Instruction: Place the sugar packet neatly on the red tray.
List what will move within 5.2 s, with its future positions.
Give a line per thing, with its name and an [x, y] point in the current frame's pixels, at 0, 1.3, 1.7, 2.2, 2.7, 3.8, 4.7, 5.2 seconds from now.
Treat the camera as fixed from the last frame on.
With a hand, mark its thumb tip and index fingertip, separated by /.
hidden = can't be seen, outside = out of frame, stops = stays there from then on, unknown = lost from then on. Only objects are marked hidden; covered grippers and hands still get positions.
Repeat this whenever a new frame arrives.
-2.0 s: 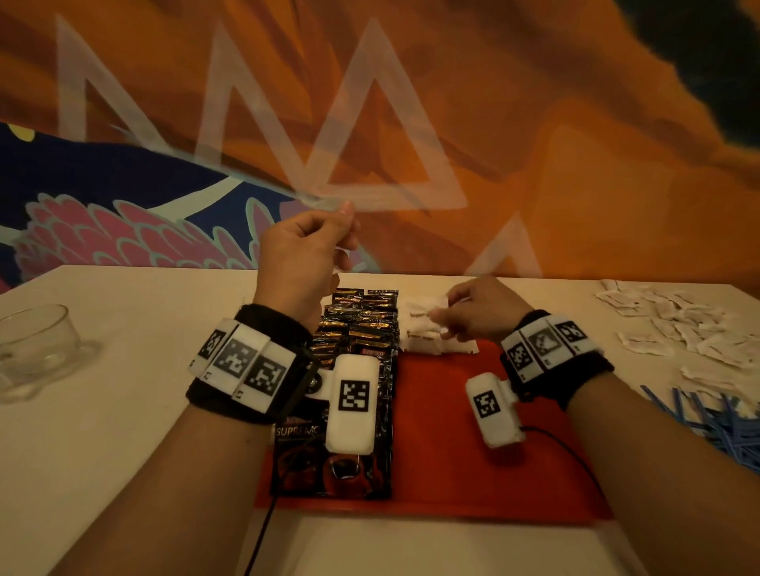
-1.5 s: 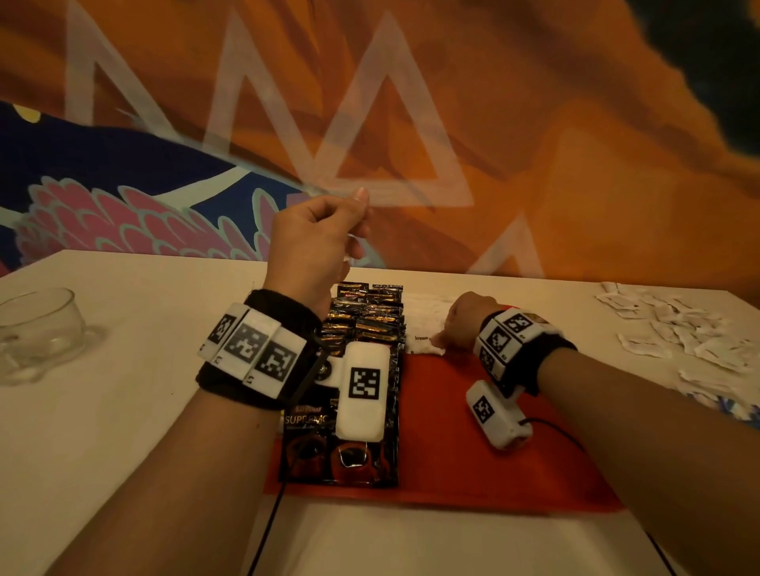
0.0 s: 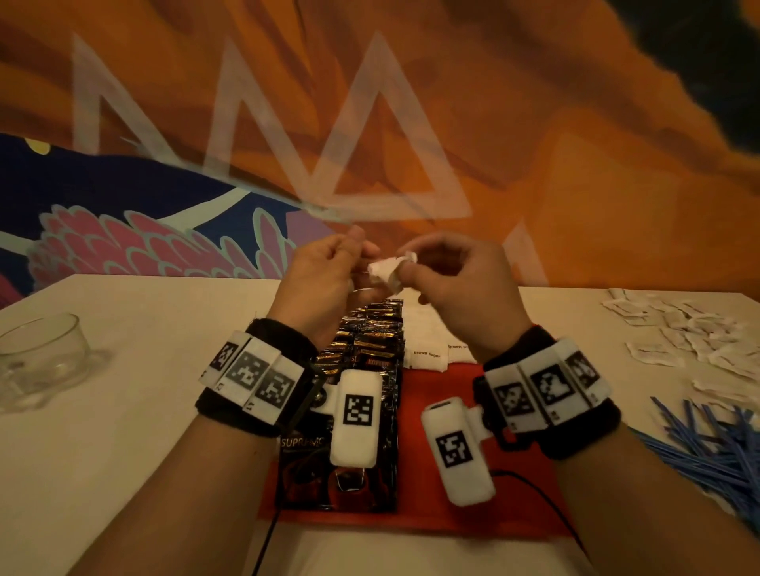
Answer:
white brown sugar packet: [391, 270] [401, 258] [426, 258] [416, 260] [457, 341] [465, 360] stops
white brown sugar packet: hidden hidden hidden hidden hidden hidden [397, 282] [415, 272]
left hand: [355, 229]/[378, 252] [401, 268]/[397, 250] [416, 260]/[417, 248] [413, 263]/[414, 237] [377, 244]/[385, 233] [341, 199]/[374, 229] [400, 268]/[402, 262] [405, 264]/[414, 250]
right hand: [397, 267]/[397, 257] [402, 272]/[408, 264] [434, 236]/[417, 254] [426, 267]/[426, 266] [460, 342]/[471, 338] [430, 325]/[430, 311] [408, 279]/[406, 279] [427, 253]/[418, 259]

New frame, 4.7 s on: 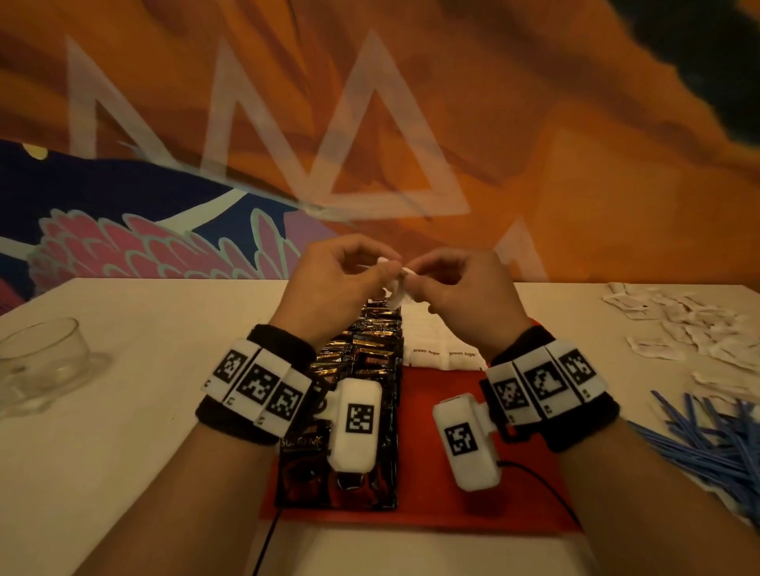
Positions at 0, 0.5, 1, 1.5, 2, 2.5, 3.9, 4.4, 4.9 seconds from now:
white brown sugar packet: [395, 280] [414, 269] [407, 261] [421, 293] [424, 351] [418, 366] [425, 360] stops
bunch of white sugar packets: [709, 331] [709, 331] [709, 331] [709, 331] [709, 331] [709, 331] hidden hidden [691, 323]
left hand: [396, 266]/[398, 261] [401, 262]/[410, 248] [407, 269]/[411, 234] [394, 266]/[401, 240] [365, 240]/[372, 215] [360, 235]/[367, 208] unknown
right hand: [404, 277]/[403, 277] [423, 250]/[415, 257] [414, 266]/[409, 244] [430, 301]/[440, 294] [428, 352]/[437, 345] [422, 358]/[412, 352] [624, 347]/[669, 344] [648, 339]/[670, 325] [689, 319]/[688, 315]

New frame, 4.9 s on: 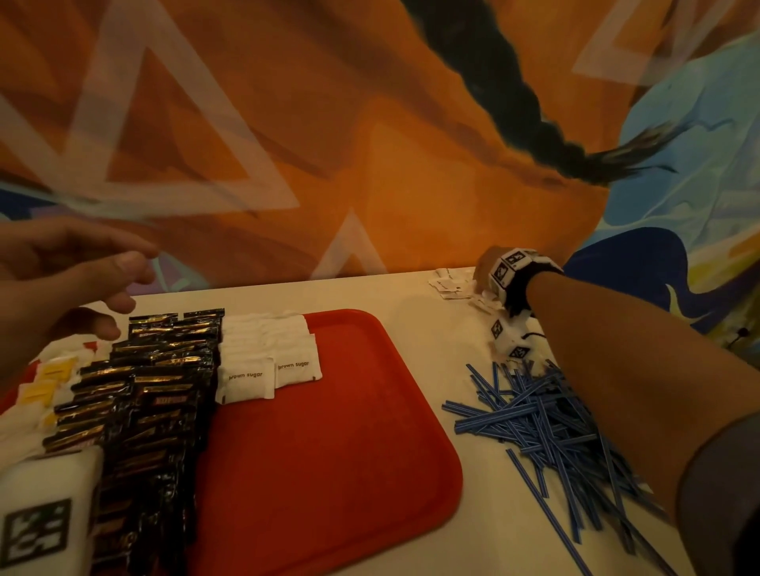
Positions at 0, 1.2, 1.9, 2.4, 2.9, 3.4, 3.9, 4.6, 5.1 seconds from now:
bunch of white sugar packets: [487, 302] hidden outside outside outside outside outside outside outside
white brown sugar packet: hidden hidden hidden outside [78, 254] [81, 248] [87, 257] [267, 379] [279, 382]
left hand: [121, 258]/[138, 258] [77, 217]/[162, 219] [140, 246]/[123, 239] [61, 238]/[19, 214] [155, 271]/[137, 257] [146, 261]/[149, 241] [109, 221]/[125, 246] [85, 216]/[93, 216] [81, 215]/[95, 215]
right hand: [491, 296]/[490, 292] [56, 302]/[32, 287] [86, 304]/[159, 273] [132, 266]/[146, 269] [192, 226]/[201, 230] [176, 253]/[184, 242] [172, 264]/[189, 257] [297, 361]/[311, 366] [298, 372]/[323, 350]

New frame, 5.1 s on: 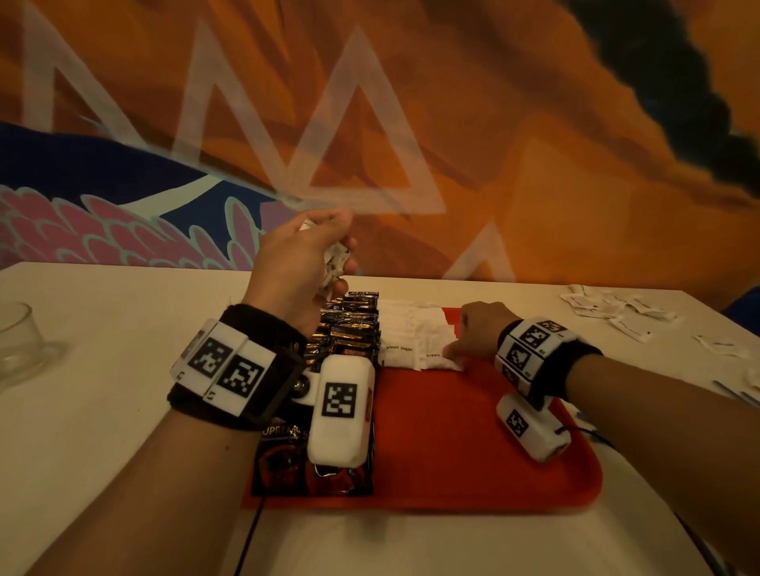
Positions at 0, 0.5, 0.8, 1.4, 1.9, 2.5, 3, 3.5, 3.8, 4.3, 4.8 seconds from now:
bunch of white sugar packets: [331, 259] [334, 267] [350, 271] [358, 283] [358, 281] [353, 268] [345, 275] [340, 273] [340, 265] [339, 274] [325, 272]
white brown sugar packet: hidden hidden hidden hidden hidden [417, 263] [398, 251] [389, 272] [397, 270] [384, 265] [404, 350]
left hand: [347, 212]/[352, 212] [351, 218]/[355, 221] [339, 195]/[377, 234] [385, 250]/[391, 254] [378, 253]/[384, 252] [402, 268]/[395, 266] [381, 260]/[378, 264] [377, 253]/[374, 263] [378, 259]/[374, 267] [372, 232]/[376, 247] [345, 223]/[354, 238]
right hand: [441, 353]/[462, 340] [420, 352]/[416, 337] [390, 262]/[391, 257] [377, 275]/[383, 272] [377, 277]/[390, 283] [421, 246]/[428, 251] [412, 250]/[415, 243] [400, 258]/[409, 254] [406, 264]/[414, 251] [394, 275]/[400, 275] [419, 345]/[422, 338]

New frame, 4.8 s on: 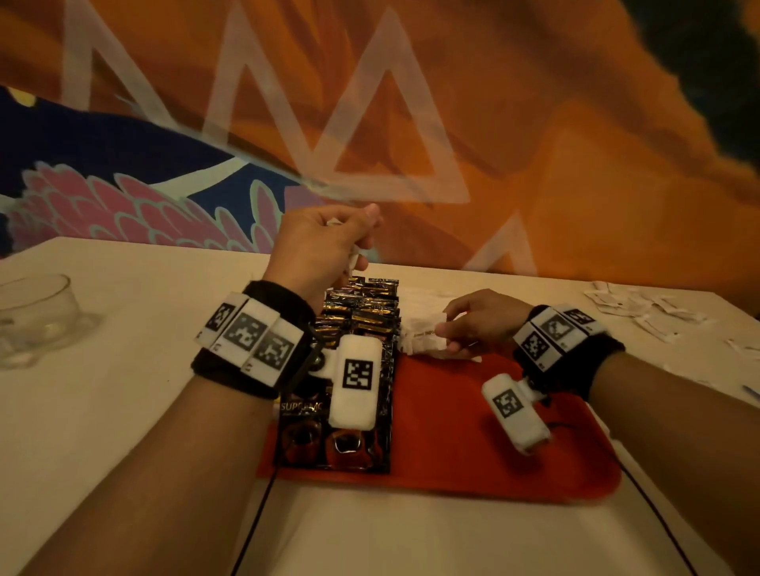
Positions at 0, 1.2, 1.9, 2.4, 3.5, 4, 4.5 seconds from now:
bunch of white sugar packets: [351, 255] [373, 262] [376, 276] [374, 286] [376, 279] [368, 269] [368, 269]
white brown sugar packet: hidden hidden [416, 241] [417, 245] [419, 254] [463, 344] [458, 351]
left hand: [374, 207]/[381, 223] [381, 201]/[393, 224] [405, 237]/[408, 248] [409, 258]/[408, 257] [398, 222]/[403, 241] [387, 220]/[389, 240] [388, 219]/[390, 239]
right hand: [439, 333]/[442, 326] [403, 238]/[406, 243] [419, 251]/[421, 239] [428, 237]/[428, 233] [419, 261]/[426, 255] [470, 337]/[473, 328] [461, 340]/[468, 327]

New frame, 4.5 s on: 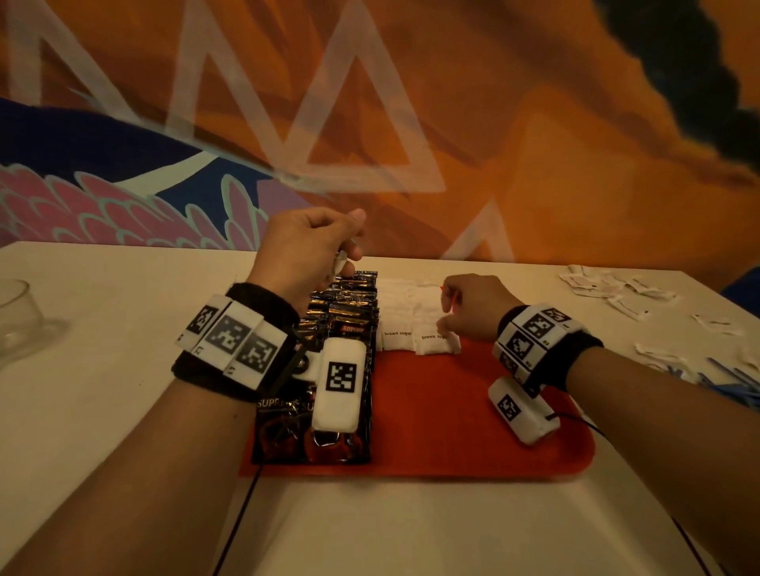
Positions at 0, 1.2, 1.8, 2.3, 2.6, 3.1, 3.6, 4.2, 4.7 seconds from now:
bunch of white sugar packets: [341, 260] [355, 263] [347, 249] [341, 237] hidden hidden hidden hidden hidden
white brown sugar packet: hidden hidden [391, 241] [383, 246] [385, 228] [385, 251] [383, 248] [390, 278] [403, 345]
left hand: [358, 209]/[362, 229] [359, 202]/[373, 235] [372, 232]/[373, 231] [379, 237]/[381, 229] [380, 232]/[377, 231] [379, 228]/[382, 236] [373, 216]/[376, 225] [348, 203]/[354, 234] [337, 192]/[347, 220]
right hand: [439, 328]/[446, 314] [364, 254]/[372, 257] [401, 235]/[412, 233] [389, 236]/[393, 228] [395, 215]/[404, 218] [395, 227]/[396, 222] [397, 226]/[394, 236] [400, 281]/[414, 287] [408, 340]/[424, 342]

